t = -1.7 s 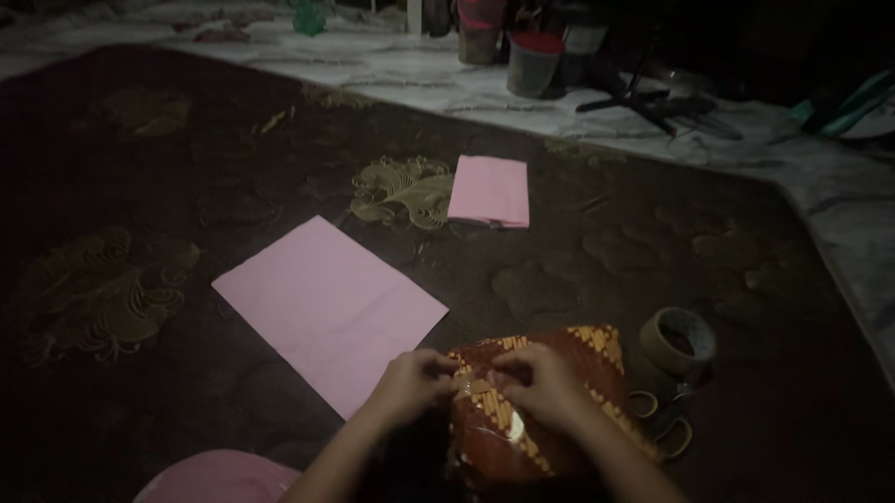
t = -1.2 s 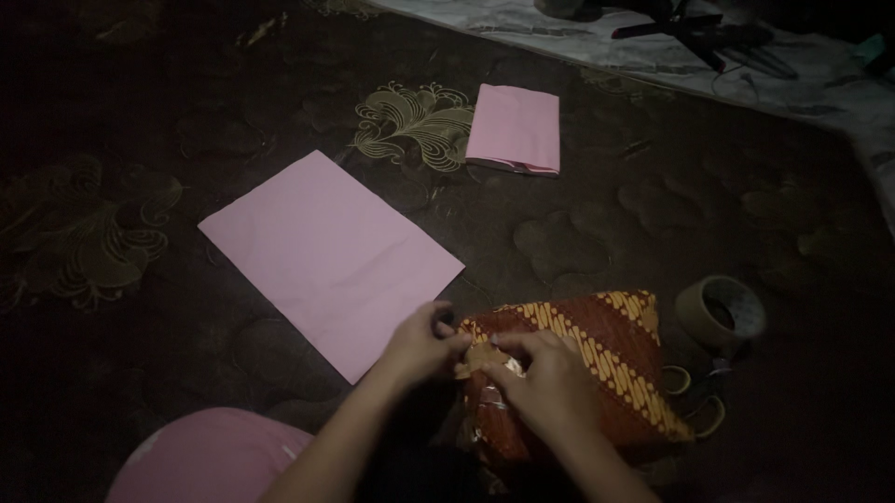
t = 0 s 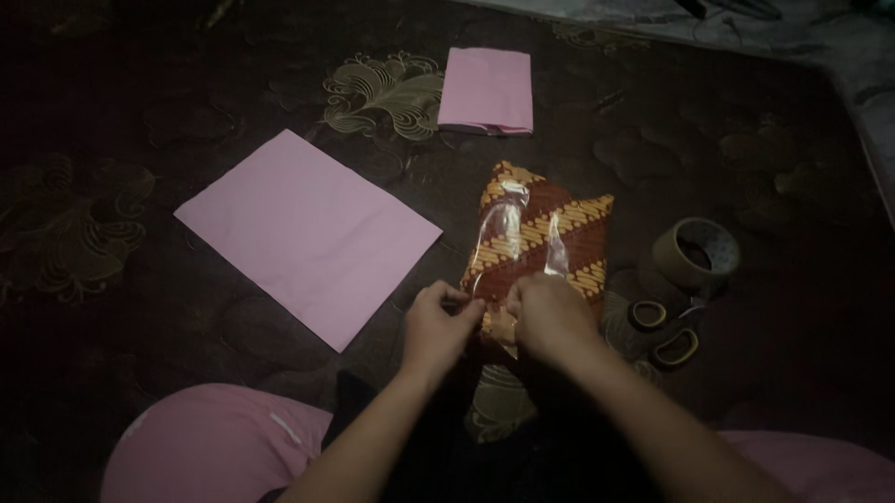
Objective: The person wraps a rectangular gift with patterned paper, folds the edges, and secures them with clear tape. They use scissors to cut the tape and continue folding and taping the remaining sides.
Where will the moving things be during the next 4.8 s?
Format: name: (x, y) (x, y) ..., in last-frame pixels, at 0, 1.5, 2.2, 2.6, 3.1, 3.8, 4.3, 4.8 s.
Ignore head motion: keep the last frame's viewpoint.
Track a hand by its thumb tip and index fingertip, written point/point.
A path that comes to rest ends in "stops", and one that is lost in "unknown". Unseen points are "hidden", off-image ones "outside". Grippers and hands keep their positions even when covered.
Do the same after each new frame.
gift wrapped in brown and gold patterned paper: (538, 254) (542, 237) (535, 225) (540, 226) (538, 232) (539, 233) (541, 237) (536, 231)
left hand: (482, 300)/(463, 300) (488, 335)/(520, 312) (492, 300)/(495, 295) (513, 300)/(522, 275) (524, 296)/(541, 280) (537, 292)/(541, 274) (533, 304)/(545, 278) (521, 303)/(542, 288)
right hand: (508, 306)/(518, 318) (571, 384)/(545, 344) (558, 351)/(548, 317) (558, 358)/(543, 327) (594, 322)/(563, 279) (558, 311)/(573, 275) (574, 345)/(566, 304) (569, 354)/(562, 333)

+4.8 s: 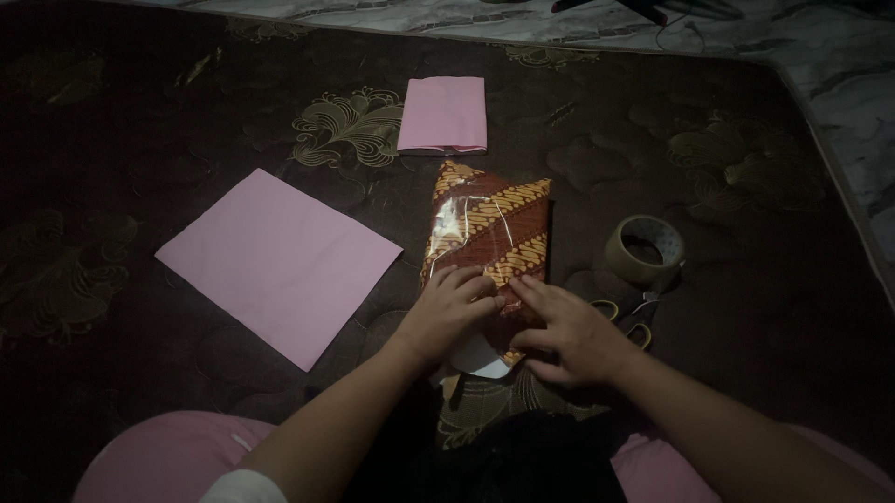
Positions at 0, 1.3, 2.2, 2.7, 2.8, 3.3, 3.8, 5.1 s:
gift wrapped in brown and gold patterned paper: (488, 246) (481, 238) (484, 237) (485, 233) (483, 234) (478, 220) (474, 219) (478, 233)
left hand: (481, 315)/(499, 299) (450, 315)/(444, 306) (452, 294)/(447, 288) (456, 301)/(452, 292) (457, 303)/(455, 296) (454, 289)/(446, 285) (459, 287)/(463, 276) (478, 272)/(497, 269)
right hand: (528, 361)/(518, 340) (527, 310)/(528, 303) (529, 303)/(535, 298) (519, 295)/(513, 285) (519, 297)/(511, 284) (507, 289)/(490, 273) (495, 287)/(484, 282) (525, 307)/(533, 292)

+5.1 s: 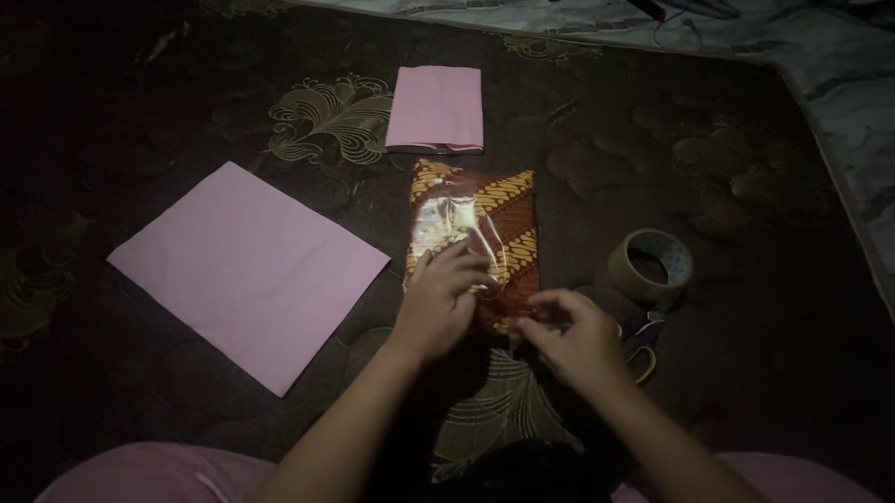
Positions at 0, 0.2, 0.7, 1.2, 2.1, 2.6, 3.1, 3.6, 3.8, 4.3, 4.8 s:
roll of clear tape: (650, 267) (650, 267) (650, 267) (650, 267) (650, 267) (650, 267) (650, 267) (647, 257) (634, 252) (661, 254) (620, 289)
left hand: (473, 289)/(494, 285) (502, 301)/(487, 296) (499, 291)/(495, 288) (496, 315)/(494, 307) (497, 306)/(497, 291) (494, 303)/(496, 271) (431, 238)/(413, 217) (435, 220)/(416, 180) (554, 263)/(552, 242) (633, 313)/(629, 272) (611, 330)/(611, 298)
right hand: (524, 326)/(532, 309) (519, 319)/(523, 309) (515, 358)/(510, 325) (520, 326)/(520, 320) (508, 354)/(505, 335) (510, 336)/(493, 274) (512, 284)/(521, 242) (599, 278)/(638, 254) (603, 265)/(617, 263) (697, 225)/(645, 225) (644, 312)/(610, 273)

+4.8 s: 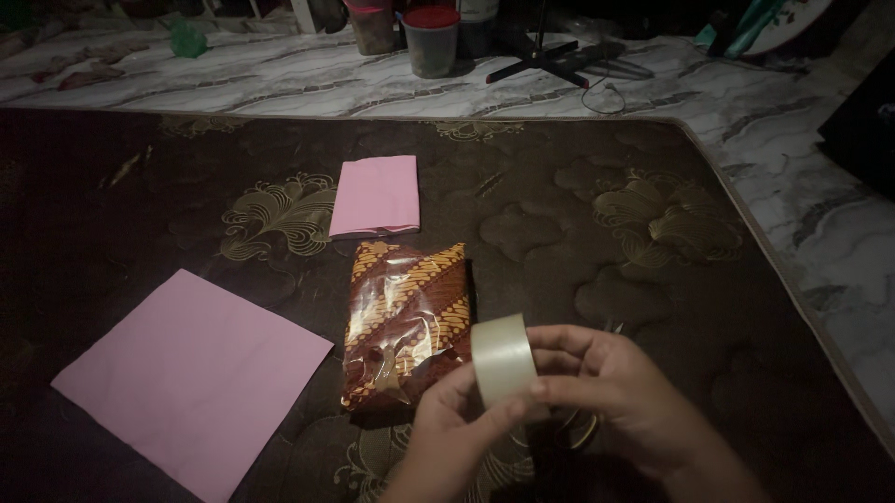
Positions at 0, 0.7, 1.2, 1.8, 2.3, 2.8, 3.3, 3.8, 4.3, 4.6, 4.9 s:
roll of clear tape: (505, 366) (455, 382) (412, 410) (408, 453) (435, 429) (444, 432) (447, 458) (464, 495) outside outside outside
left hand: (516, 405)/(519, 369) (423, 384)/(435, 354) (426, 491)/(420, 448) outside/(401, 474) outside/(430, 450) outside/(429, 483) (406, 470)/(417, 434) outside/(369, 410) outside outside outside
right hand: (536, 384)/(514, 344) (491, 444)/(479, 412) (469, 450)/(446, 435) (468, 471)/(440, 447) (491, 457)/(475, 446) (496, 451)/(474, 441) outside/(460, 423) outside/(506, 439) outside/(517, 467) outside/(518, 454) outside/(520, 475)

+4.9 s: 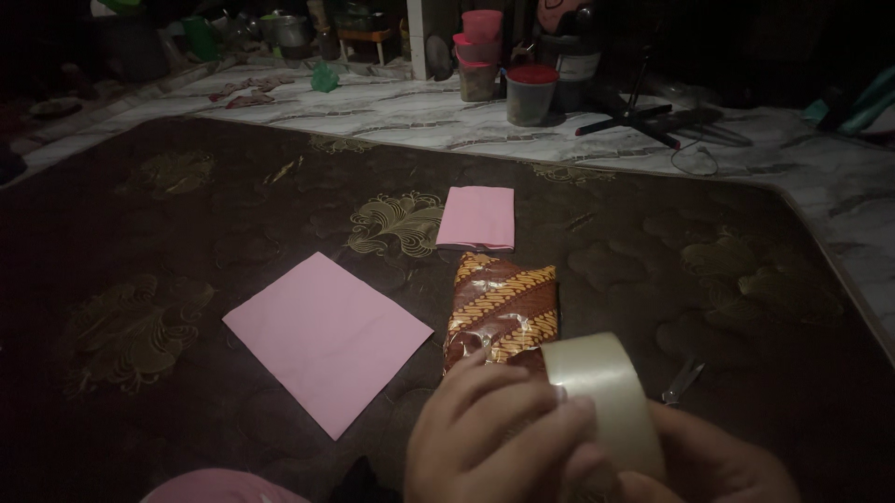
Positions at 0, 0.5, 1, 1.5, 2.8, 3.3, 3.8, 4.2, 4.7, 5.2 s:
roll of clear tape: (601, 408) (592, 408) (577, 395) (551, 384) (545, 398) (558, 395) (564, 392) (561, 392) (575, 397) (562, 389)
left hand: (604, 454)/(583, 411) (601, 484)/(566, 425) (616, 473)/(564, 326) (499, 347)/(557, 369) (493, 354)/(574, 386) (504, 350)/(598, 388) (507, 348)/(555, 365) (541, 375)/(531, 355) (595, 478)/(582, 383) (564, 424)/(526, 344)
right hand: (628, 477)/(607, 410) (627, 435)/(607, 390) (598, 378)/(566, 383) (571, 422)/(542, 382) (561, 437)/(545, 401) (595, 426)/(577, 408) (599, 431)/(576, 423) (600, 432)/(575, 423) (615, 419)/(582, 422) (615, 444)/(575, 419)

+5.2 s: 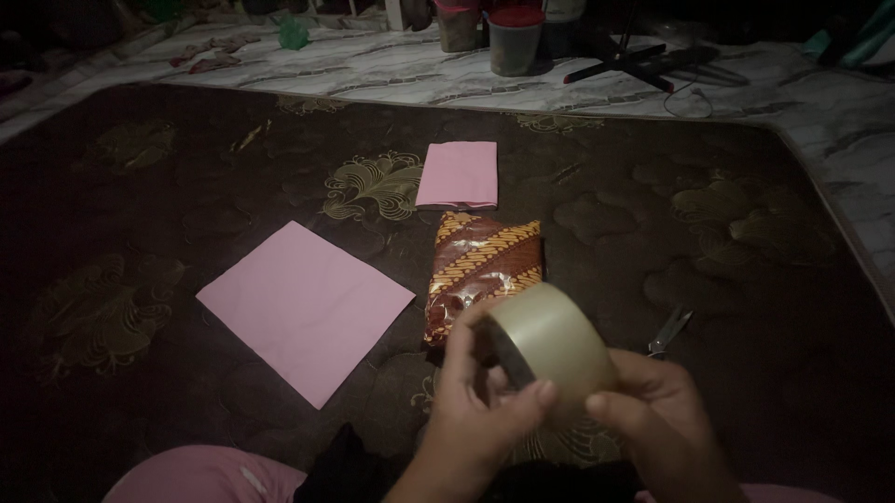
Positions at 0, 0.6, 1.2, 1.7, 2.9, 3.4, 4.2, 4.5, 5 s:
roll of clear tape: (545, 352) (553, 371) (538, 356) (548, 367) (549, 364) (565, 379) (548, 383) (544, 385) (552, 392)
left hand: (545, 390)/(508, 307) (564, 455)/(547, 336) (550, 411)/(505, 305) (558, 450)/(550, 351) (558, 435)/(512, 336) (569, 460)/(548, 379) (562, 465)/(528, 342) (560, 461)/(556, 383) (561, 451)/(565, 430)
right hand: (601, 406)/(560, 381) (577, 375)/(546, 373) (577, 394)/(545, 384) (585, 395)/(546, 376) (593, 400)/(558, 376) (598, 405)/(562, 386) (583, 413)/(550, 392) (575, 404)/(539, 381) (574, 399)/(541, 400)

